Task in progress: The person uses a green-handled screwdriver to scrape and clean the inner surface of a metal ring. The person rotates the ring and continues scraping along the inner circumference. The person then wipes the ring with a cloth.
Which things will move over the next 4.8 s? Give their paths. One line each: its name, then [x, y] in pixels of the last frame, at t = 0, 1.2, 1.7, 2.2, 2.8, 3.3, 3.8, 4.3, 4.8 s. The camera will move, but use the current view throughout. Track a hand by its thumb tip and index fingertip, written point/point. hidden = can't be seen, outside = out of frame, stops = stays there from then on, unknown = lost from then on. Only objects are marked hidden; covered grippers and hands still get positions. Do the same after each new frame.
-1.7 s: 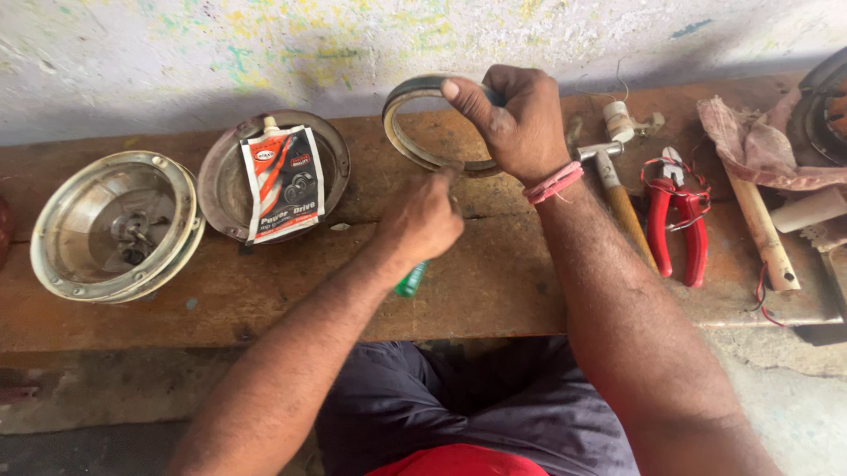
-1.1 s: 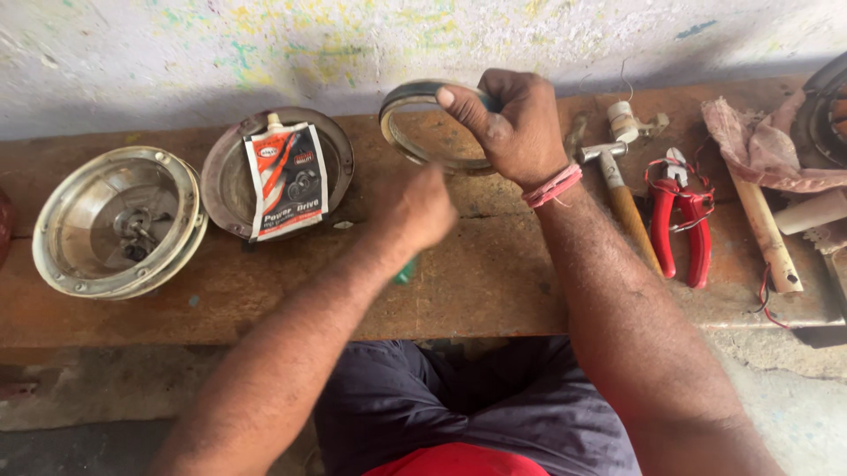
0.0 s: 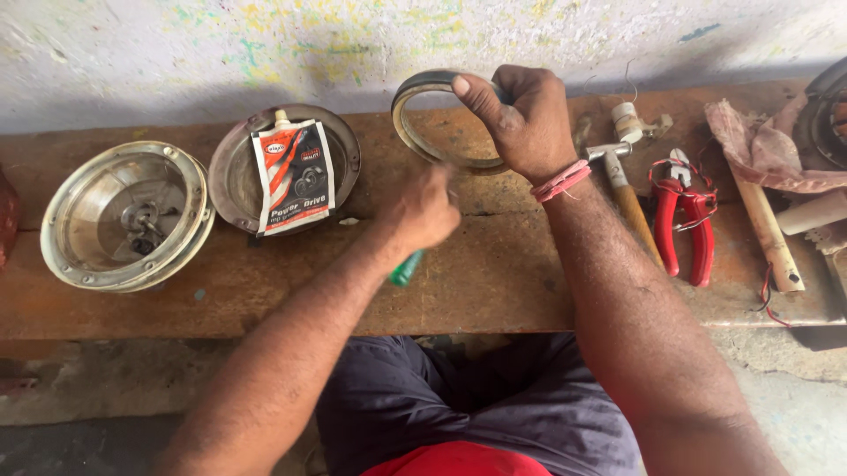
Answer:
metal ring with blue-green outer band: [455, 123] [455, 122] [456, 121] [451, 123] [438, 120] [452, 123] stops
green-handled screwdriver: [420, 239] [430, 244] [417, 236] [399, 213] [415, 235] [415, 238] [438, 245] [442, 238] [426, 239]
left hand: [443, 201]/[452, 163] [450, 216]/[456, 156] [438, 212]/[444, 155] [426, 181]/[420, 135] [439, 206]/[439, 157] [432, 200]/[431, 152] [456, 214]/[453, 164] [460, 202]/[467, 157] [446, 207]/[446, 162]
right hand: [461, 83]/[499, 122] [455, 87]/[489, 123] [459, 86]/[498, 122] [454, 92]/[494, 126] [455, 102]/[489, 118] [500, 72]/[494, 117] [483, 74]/[484, 114] [481, 75]/[483, 116] [488, 69]/[485, 113]

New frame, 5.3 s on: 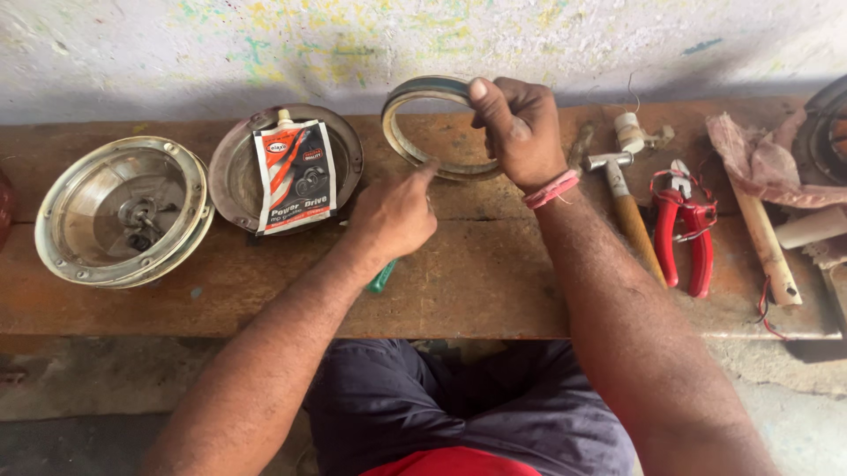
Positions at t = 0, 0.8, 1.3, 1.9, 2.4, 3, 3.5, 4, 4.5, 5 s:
green-handled screwdriver: [401, 241] [402, 235] [398, 237] [434, 243] [401, 238] [422, 248] [411, 242] [415, 238] [421, 244] [430, 246]
left hand: [425, 209]/[435, 159] [424, 200]/[425, 153] [416, 204]/[420, 164] [474, 194]/[478, 154] [423, 204]/[425, 155] [444, 221]/[443, 163] [430, 203]/[433, 156] [433, 213]/[435, 161] [445, 208]/[445, 157] [446, 211]/[437, 170]
right hand: [480, 83]/[481, 124] [481, 78]/[480, 121] [477, 79]/[476, 121] [479, 75]/[477, 119] [476, 81]/[473, 121] [468, 83]/[470, 124] [461, 87]/[481, 114] [443, 99]/[456, 78] [477, 109]/[495, 113] [478, 102]/[480, 115]

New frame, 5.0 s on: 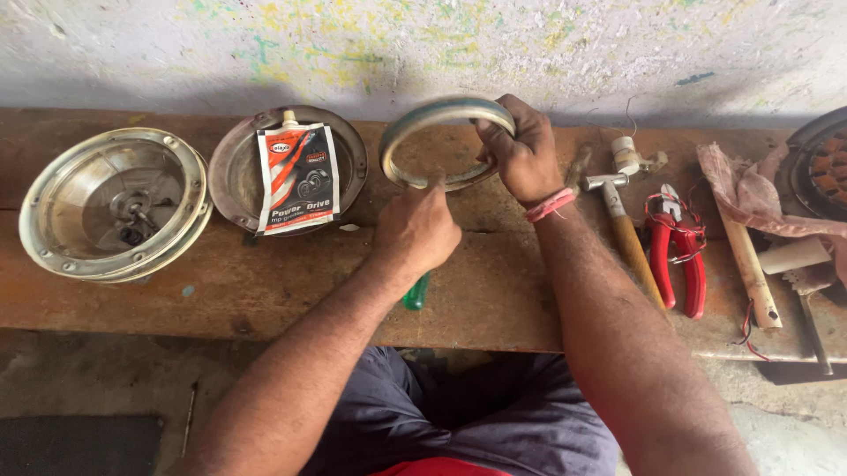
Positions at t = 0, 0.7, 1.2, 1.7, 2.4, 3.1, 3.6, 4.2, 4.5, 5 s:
metal ring with blue-green outer band: [447, 143] [451, 139] [453, 136] [455, 133] [453, 142] [463, 147] [478, 144] [492, 142] stops
green-handled screwdriver: [423, 254] [471, 250] [462, 245] [442, 239] [456, 261] [466, 268] [533, 262] [569, 205] [545, 226] [559, 202]
left hand: [441, 221]/[433, 180] [489, 205]/[485, 171] [487, 197]/[479, 164] [468, 203]/[465, 177] [485, 235]/[470, 218] [447, 146]/[450, 126] [458, 143]/[473, 140] [490, 161]/[487, 169] [470, 147]/[486, 153] [467, 142]/[477, 165]
right hand: [479, 116]/[481, 128] [482, 105]/[486, 129] [486, 102]/[486, 125] [487, 98]/[484, 122] [480, 109]/[483, 126] [493, 184]/[521, 187] [510, 222]/[520, 218] [537, 171]/[546, 172] [515, 196]/[521, 216] [523, 192]/[528, 187]

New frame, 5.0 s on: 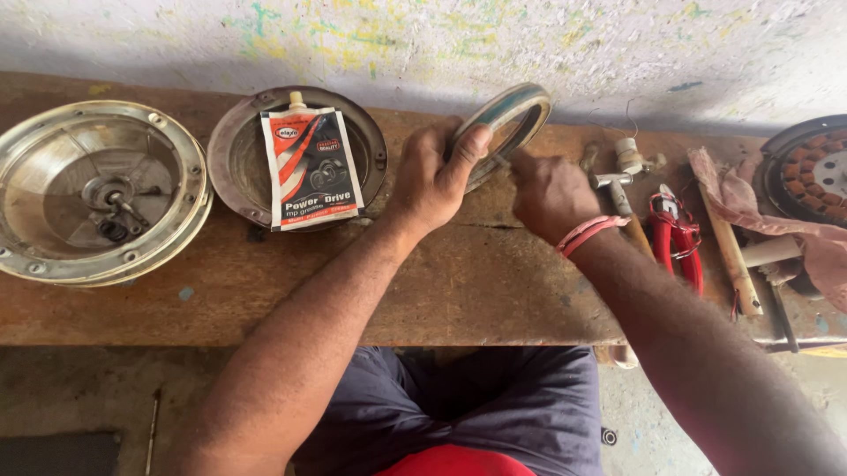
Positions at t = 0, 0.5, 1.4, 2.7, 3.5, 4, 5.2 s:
metal ring with blue-green outer band: [496, 140] [496, 139] [490, 143] [476, 145] [458, 147] stops
green-handled screwdriver: [551, 197] [523, 227] [561, 260] [574, 273] stops
flat dark green blade strip: [586, 164] [586, 164] [586, 164] hidden [465, 176] hidden hidden
left hand: [481, 136]/[480, 159] [475, 134]/[473, 157] [472, 135]/[464, 157] [448, 134]/[451, 153] [426, 137]/[429, 153] [412, 136]/[423, 149] [434, 143]/[419, 124]
right hand: [513, 187]/[516, 182] [485, 189]/[481, 190] [532, 231]/[538, 235] [568, 146]/[569, 156] [465, 190]/[460, 179] [487, 169]/[535, 110] [480, 167]/[531, 115]

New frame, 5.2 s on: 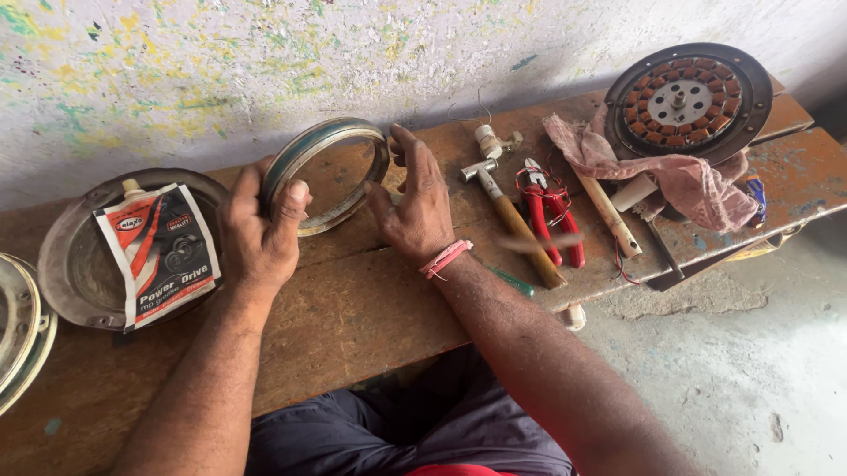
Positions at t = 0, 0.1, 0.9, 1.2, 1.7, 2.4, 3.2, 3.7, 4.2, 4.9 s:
metal ring with blue-green outer band: [327, 177] [328, 177] [342, 171] [347, 170] [356, 172] [354, 169] [358, 168] stops
green-handled screwdriver: [484, 266] [484, 266] [484, 266] [484, 266] [485, 238] [484, 230] stops
flat dark green blade strip: hidden hidden [416, 203] [416, 203] [417, 199] [380, 188] stops
brown strip of emery cloth: hidden [571, 265] [587, 271] [626, 246] [480, 230] [373, 175] [368, 194] [375, 176] [370, 177] [354, 244]
left hand: [302, 183]/[291, 167] [302, 185]/[294, 170] [307, 179]/[312, 165] [325, 158]/[309, 129] [335, 155]/[350, 175] [336, 149]/[353, 169] [339, 147]/[354, 171] [344, 146]/[362, 165] stops
right hand: [370, 188]/[398, 126] [376, 187]/[400, 127] [577, 278]/[583, 260] [602, 255]/[602, 247] [485, 238]/[495, 225] [386, 186]/[384, 176] [374, 211]/[357, 201] [390, 197]/[371, 176] [379, 197]/[370, 182] [352, 224]/[342, 223]

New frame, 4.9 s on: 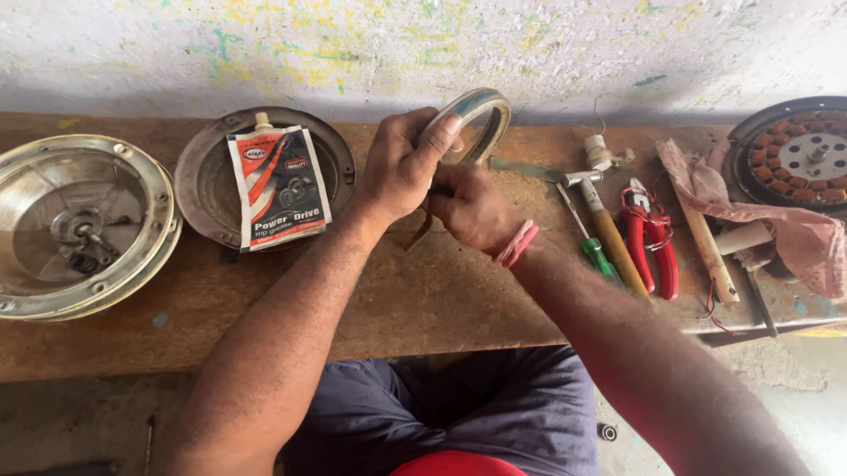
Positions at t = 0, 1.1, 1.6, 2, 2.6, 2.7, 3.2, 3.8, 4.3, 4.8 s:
brown strip of emery cloth: [425, 222] [446, 175] [442, 183] [428, 220] [437, 196] [454, 160] stops
right hand: [429, 203]/[419, 200] [451, 192]/[443, 178] [448, 198]/[443, 183] [426, 200]/[418, 199] [448, 199]/[438, 187] [462, 176]/[458, 167] [451, 173]/[455, 170] [465, 171]/[465, 166] stops

